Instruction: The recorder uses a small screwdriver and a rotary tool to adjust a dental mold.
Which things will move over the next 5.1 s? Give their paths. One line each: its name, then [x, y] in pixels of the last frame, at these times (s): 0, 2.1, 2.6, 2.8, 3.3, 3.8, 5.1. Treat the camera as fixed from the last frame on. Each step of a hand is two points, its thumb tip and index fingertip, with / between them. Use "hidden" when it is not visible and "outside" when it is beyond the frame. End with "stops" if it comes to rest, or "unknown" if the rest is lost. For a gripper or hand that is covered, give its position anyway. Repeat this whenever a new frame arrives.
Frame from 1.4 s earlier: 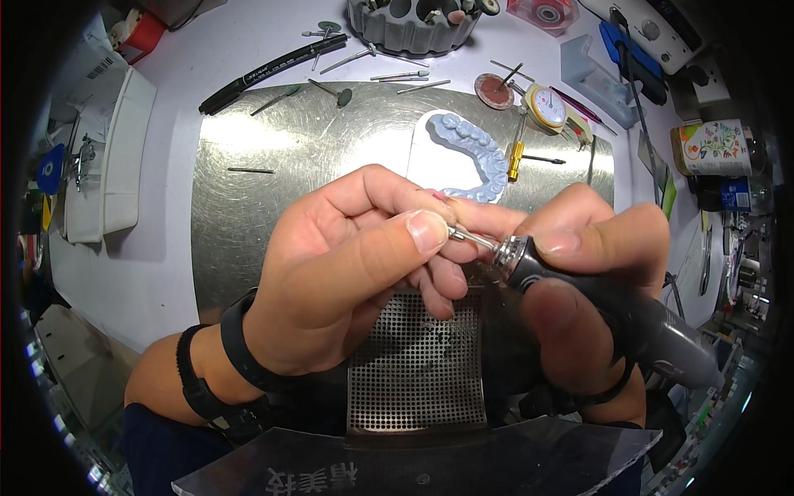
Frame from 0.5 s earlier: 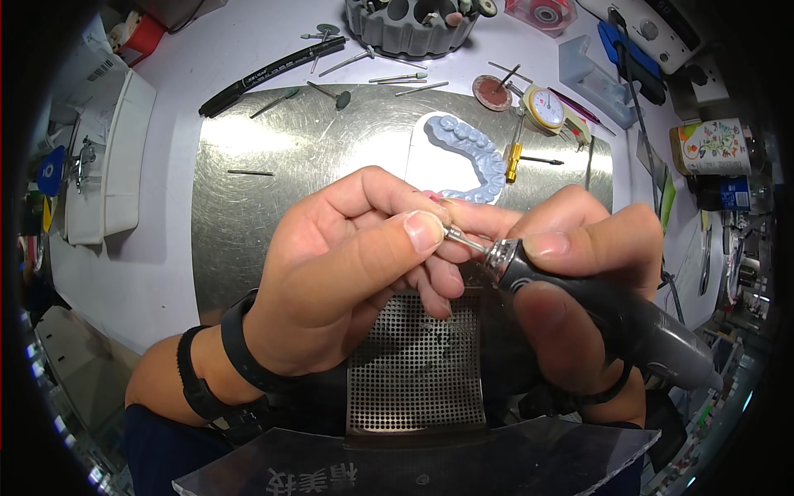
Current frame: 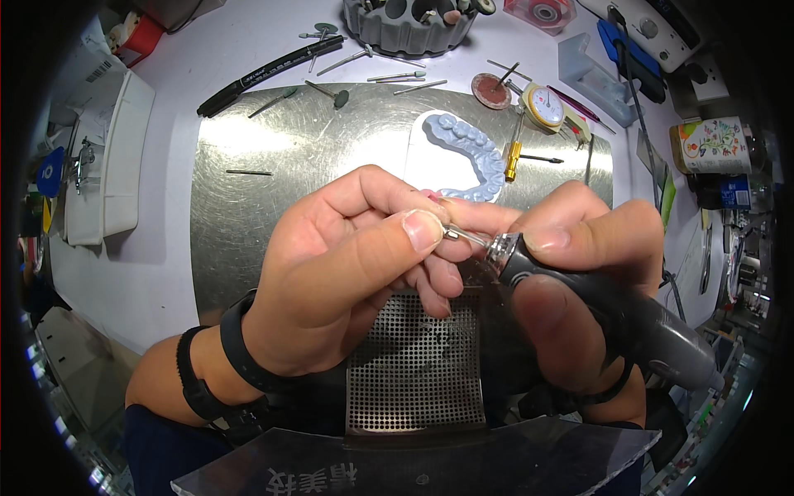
left hand: [418, 203]/[430, 222] [419, 202]/[421, 226] [415, 207]/[423, 222] [418, 203]/[426, 219] [419, 205]/[420, 225] [415, 199]/[415, 232] [414, 201]/[412, 227]
right hand: [531, 319]/[559, 239] [551, 329]/[564, 240] [545, 331]/[564, 244] [549, 310]/[568, 231] [540, 311]/[571, 229] [528, 325]/[564, 243] [524, 314]/[552, 235]

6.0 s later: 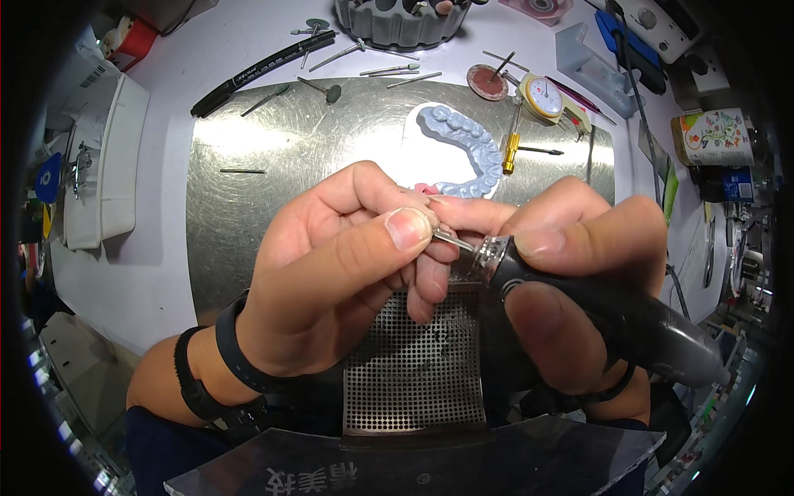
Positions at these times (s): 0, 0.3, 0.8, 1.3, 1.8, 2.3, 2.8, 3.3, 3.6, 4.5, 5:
thin metal grinding bur: [457, 242] [457, 239] [457, 233] [464, 237] [461, 243] [465, 239] [469, 234] [463, 242] [464, 237] [472, 233] [468, 243]

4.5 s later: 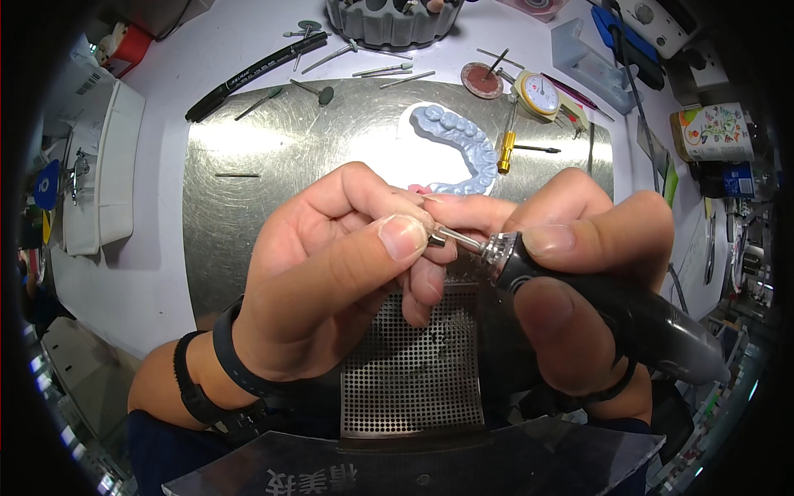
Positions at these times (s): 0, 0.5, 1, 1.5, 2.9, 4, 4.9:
dark gray rotary handpiece: [609, 305] [603, 313] [603, 309] [602, 309] [606, 309] [604, 320] [635, 273]
small metal dental abutment: [435, 238] [438, 235] [437, 235] [436, 235] [436, 232] [436, 239] [424, 207]
thin metal grinding bur: [459, 237] [455, 247] [456, 244] [455, 243] [463, 235] [459, 249] [480, 163]
left hand: [405, 208]/[405, 227] [411, 211]/[404, 229] [410, 213]/[403, 231] [405, 217]/[402, 224] [396, 204]/[402, 212] [400, 216]/[403, 212] [379, 204]/[390, 189]
right hand: [537, 294]/[566, 215] [538, 308]/[567, 228] [539, 313]/[563, 232] [540, 304]/[565, 225] [548, 321]/[575, 230] [536, 324]/[570, 242] [541, 248]/[581, 178]

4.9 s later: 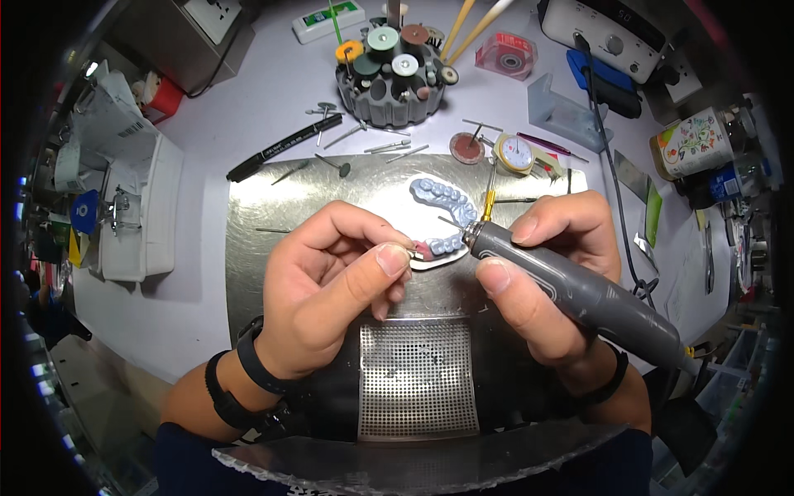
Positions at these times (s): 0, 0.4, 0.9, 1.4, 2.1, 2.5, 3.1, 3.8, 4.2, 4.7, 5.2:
dark gray rotary handpiece: [573, 288] [589, 199] [534, 285] [532, 319] [482, 365] [475, 375] [505, 345] [521, 231] [516, 219] [519, 226] [516, 244]
small metal dental abutment: [416, 255] [388, 227] hidden hidden [388, 214] [388, 214] [388, 214] [388, 214] [388, 214] [388, 214] hidden
thin metal grinding bur: [450, 223] [458, 133] hidden hidden hidden hidden hidden [332, 184] [267, 206] hidden hidden
dark-tipped metal grinding bur: [273, 231] [273, 231] [273, 231] [273, 231] [273, 231] [273, 231] [273, 231] [273, 231] [273, 231] [337, 196] [324, 186]
left hand: [385, 254]/[393, 244] [373, 225]/[371, 218] [416, 274]/[441, 199] [407, 298]/[430, 262] [413, 379]/[437, 343] [418, 368]/[411, 344] [427, 294]/[425, 280] [318, 188]/[339, 154] [255, 215]/[250, 200] [321, 193]/[349, 166] [320, 196]/[362, 175]
right hand: [497, 278]/[524, 225] [570, 166]/[531, 147] [500, 299]/[483, 246] [485, 332]/[454, 289] [445, 393]/[419, 379] [445, 412]/[409, 379] [459, 364]/[425, 337] [551, 232]/[512, 205] [570, 218]/[526, 198] [598, 223]/[543, 207] [615, 246]/[553, 225]

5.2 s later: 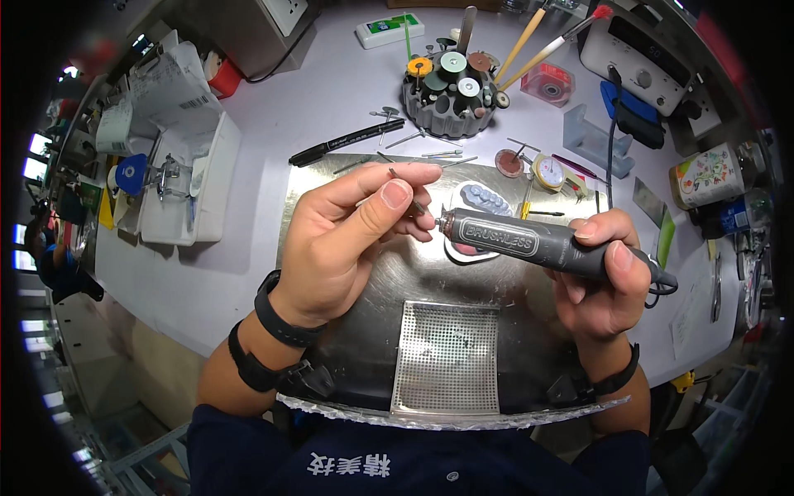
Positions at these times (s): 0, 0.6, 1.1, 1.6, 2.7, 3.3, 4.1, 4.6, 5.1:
dark gray rotary handpiece: [546, 246] [538, 245] [530, 244] [478, 286] [609, 297] [573, 319] [574, 299] [590, 300] [581, 315]
dark-tipped metal grinding bur: [398, 181] [412, 190] [407, 191] [384, 194] hidden [491, 216] [511, 207] [500, 233] [486, 273]
left hand: [398, 188]/[430, 176] [371, 178]/[389, 157] [405, 213]/[438, 161] [427, 234]/[452, 214] [441, 222]/[433, 213] [460, 282]/[468, 252] [465, 275]/[470, 255] [448, 266]/[458, 257] [439, 259]/[453, 254]
right hand: [623, 253]/[576, 234] [617, 264]/[579, 238] [599, 281]/[559, 246] [476, 338]/[461, 318] [522, 262]/[521, 237] [503, 284]/[507, 265] [506, 272]/[526, 248] [537, 320]/[529, 262] [522, 333]/[542, 276]

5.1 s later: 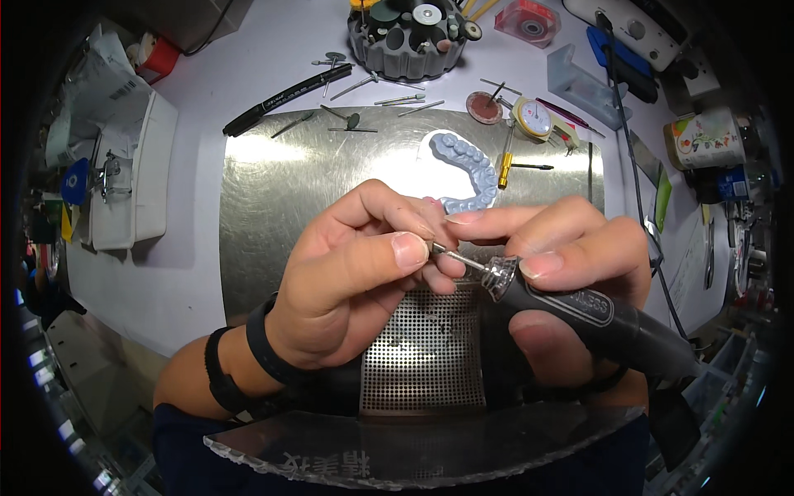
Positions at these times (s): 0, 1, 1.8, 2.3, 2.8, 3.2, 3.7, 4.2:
right hand: [514, 345]/[542, 261] [519, 326]/[544, 257] [516, 303]/[535, 246] [510, 316]/[531, 259] [512, 325]/[535, 261] [516, 325]/[536, 264] [514, 331]/[537, 258] [514, 323]/[537, 260]

